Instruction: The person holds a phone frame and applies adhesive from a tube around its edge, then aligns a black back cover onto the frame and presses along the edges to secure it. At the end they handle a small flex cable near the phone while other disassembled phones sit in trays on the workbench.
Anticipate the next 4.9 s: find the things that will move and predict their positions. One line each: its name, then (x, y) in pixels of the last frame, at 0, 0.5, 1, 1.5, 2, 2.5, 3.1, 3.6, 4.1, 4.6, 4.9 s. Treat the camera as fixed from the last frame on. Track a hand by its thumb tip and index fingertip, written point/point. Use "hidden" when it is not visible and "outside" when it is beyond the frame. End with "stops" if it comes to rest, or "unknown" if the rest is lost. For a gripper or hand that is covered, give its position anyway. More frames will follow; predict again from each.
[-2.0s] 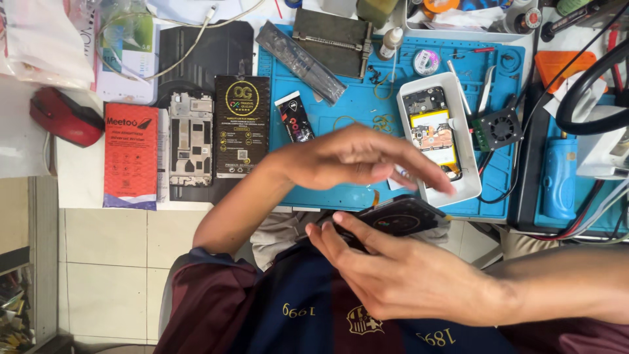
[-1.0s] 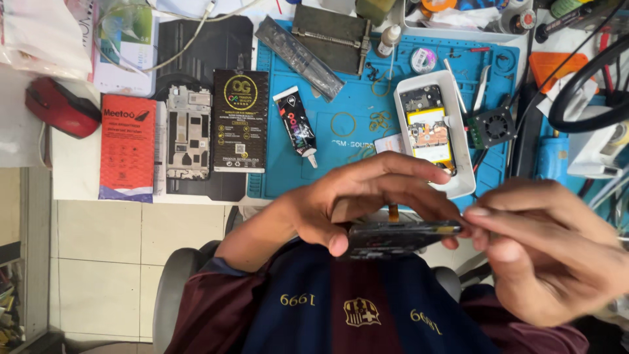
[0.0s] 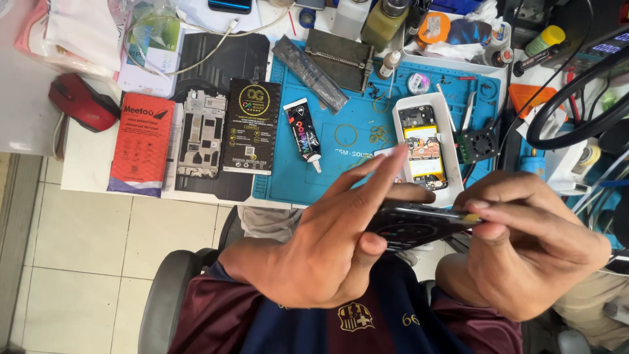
left hand: (386, 238)/(394, 156) (402, 223)/(399, 193) (404, 222)/(397, 202) (403, 225)/(399, 203) (408, 225)/(401, 207) (411, 233)/(399, 209) (402, 228)/(393, 206) (397, 228)/(391, 202) (399, 235)/(390, 210) (396, 239)/(385, 233) (395, 235)/(386, 220)
right hand: (479, 216)/(481, 200) (468, 227)/(476, 217) (465, 229)/(472, 216) (466, 227)/(472, 201) (457, 222)/(468, 206) (458, 224)/(470, 208) (434, 226)/(463, 213) (420, 256)/(444, 244) (459, 240)/(466, 210) (447, 242)/(456, 221) (440, 241)/(451, 220)

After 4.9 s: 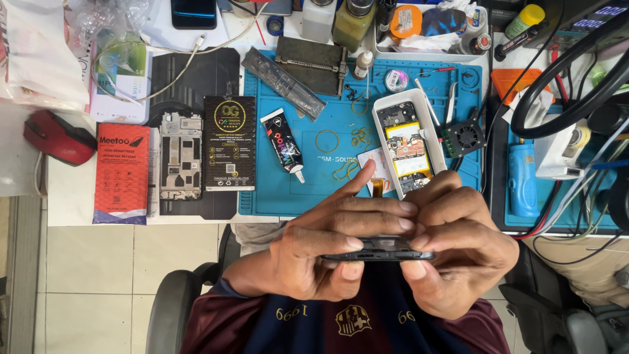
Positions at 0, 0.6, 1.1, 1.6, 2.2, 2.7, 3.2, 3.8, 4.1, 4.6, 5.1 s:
black phone screen and frame assembly with printed OG film: (379, 253) (383, 247) (390, 243) (391, 242) (373, 227) (345, 158) (439, 99) (366, 207) (368, 237) (369, 233) (369, 232)
left hand: (362, 262)/(352, 247) (361, 256)/(358, 233) (368, 256)/(364, 233) (354, 254)/(362, 232) (335, 226)/(351, 210) (320, 105)/(337, 111) (368, 193)/(321, 141) (331, 191)/(325, 175) (347, 226)/(343, 210) (361, 243)/(345, 208) (359, 244)/(347, 214)
right hand: (408, 265)/(420, 239) (420, 258)/(431, 237) (423, 252)/(443, 231) (428, 245)/(445, 230) (418, 238)/(429, 215) (381, 110)/(380, 96) (510, 110)/(496, 96) (494, 210)/(514, 164) (407, 222)/(426, 193) (415, 225)/(429, 201) (418, 230)/(435, 210)

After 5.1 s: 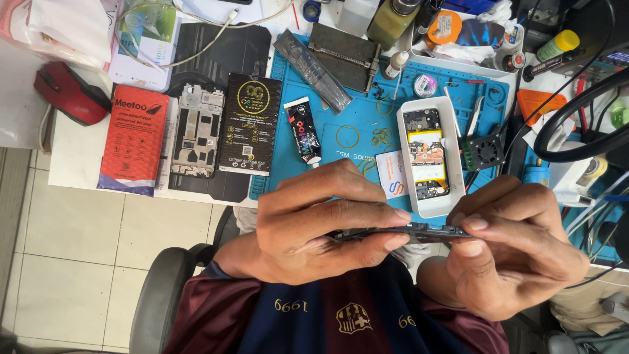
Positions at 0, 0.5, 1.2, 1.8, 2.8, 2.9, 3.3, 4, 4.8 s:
black phone screen and frame assembly with printed OG film: (411, 233) (412, 229) (370, 175) (366, 153) (368, 126) (364, 130) (363, 127) (364, 117) (359, 120)
left hand: (401, 244)/(397, 212) (400, 241)/(391, 210) (371, 169)/(359, 149) (362, 154)/(358, 143) (360, 133)/(364, 115) (355, 128)/(364, 112) (350, 114)/(372, 98) (338, 129)/(365, 70) (352, 103)/(358, 86)
right hand: (460, 238)/(479, 220) (439, 233)/(468, 216) (394, 170)/(404, 155) (372, 155)/(384, 142) (374, 131)/(388, 114) (378, 128)/(386, 114) (393, 115)/(391, 103) (377, 127)/(392, 82) (388, 104)/(391, 88)

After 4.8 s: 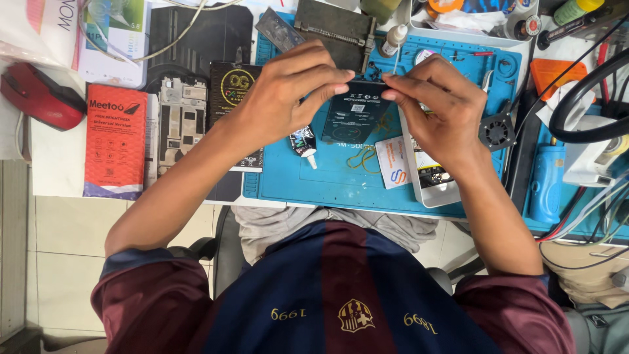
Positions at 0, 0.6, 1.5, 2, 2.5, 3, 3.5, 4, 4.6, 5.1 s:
black phone screen and frame assembly with printed OG film: (354, 112) (356, 105) (383, 92) (346, 141) (356, 156) (357, 153) (360, 152) (356, 152) (352, 139) (353, 130)
left hand: (345, 93)/(349, 74) (336, 110)/(348, 62) (335, 118)/(306, 37) (336, 142)/(330, 121) (355, 156)/(353, 136) (350, 153)/(339, 141) (344, 150)/(340, 137) (340, 154)/(339, 142) (332, 133)/(342, 110) (327, 140)/(345, 90)
right hand: (386, 91)/(388, 74) (376, 113)/(388, 65) (426, 85)/(440, 61) (396, 154)/(444, 122) (385, 146)/(391, 134) (374, 152)/(379, 138) (377, 150)/(382, 133) (372, 154)/(379, 140) (380, 128)/(386, 111) (370, 135)/(389, 92)

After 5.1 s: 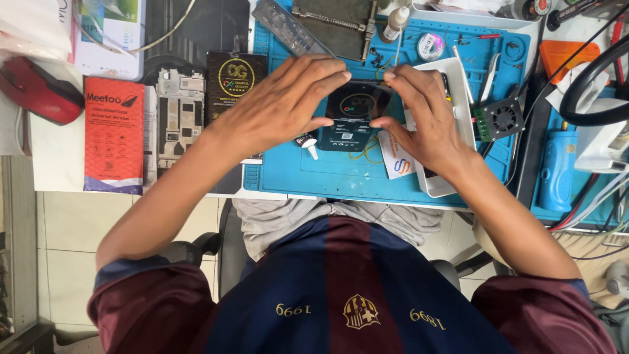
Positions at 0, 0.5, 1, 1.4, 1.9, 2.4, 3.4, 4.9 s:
left hand: (328, 128)/(345, 74) (320, 143)/(345, 69) (324, 142)/(345, 71) (333, 137)/(343, 73) (342, 137)/(345, 80) (338, 131)/(340, 78) (342, 138)/(340, 87) (333, 130)/(348, 78)
right hand: (372, 122)/(391, 75) (368, 137)/(389, 69) (372, 109)/(385, 73) (385, 93)/(394, 80) (381, 93)/(389, 86) (352, 152)/(357, 143) (368, 156)/(394, 63) (365, 131)/(389, 73)

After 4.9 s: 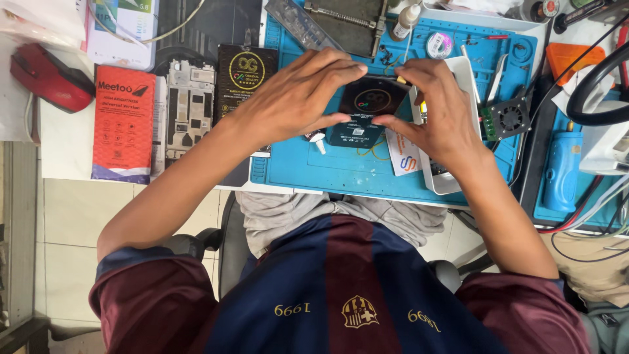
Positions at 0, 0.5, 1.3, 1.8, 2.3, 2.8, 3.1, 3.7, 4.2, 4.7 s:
black phone screen and frame assembly with printed OG film: (366, 111) (366, 109) (366, 112) (369, 120) (380, 117) (400, 142) (397, 139) (406, 153) (389, 123) (410, 140)
left hand: (343, 123)/(360, 70) (329, 145)/(363, 59) (345, 117)/(357, 71) (365, 97)/(360, 85) (351, 139)/(376, 84) (347, 108)/(430, 126) (349, 100)/(422, 126) (371, 114)/(433, 138) (351, 91)/(420, 103) (380, 98)/(437, 124)
right hand: (374, 125)/(401, 67) (370, 148)/(408, 61) (386, 113)/(403, 69) (392, 100)/(405, 88) (414, 114)/(417, 103) (465, 71)/(466, 55) (402, 130)/(559, 45) (394, 163)/(575, 108) (386, 156)/(552, 78) (408, 129)/(586, 80)

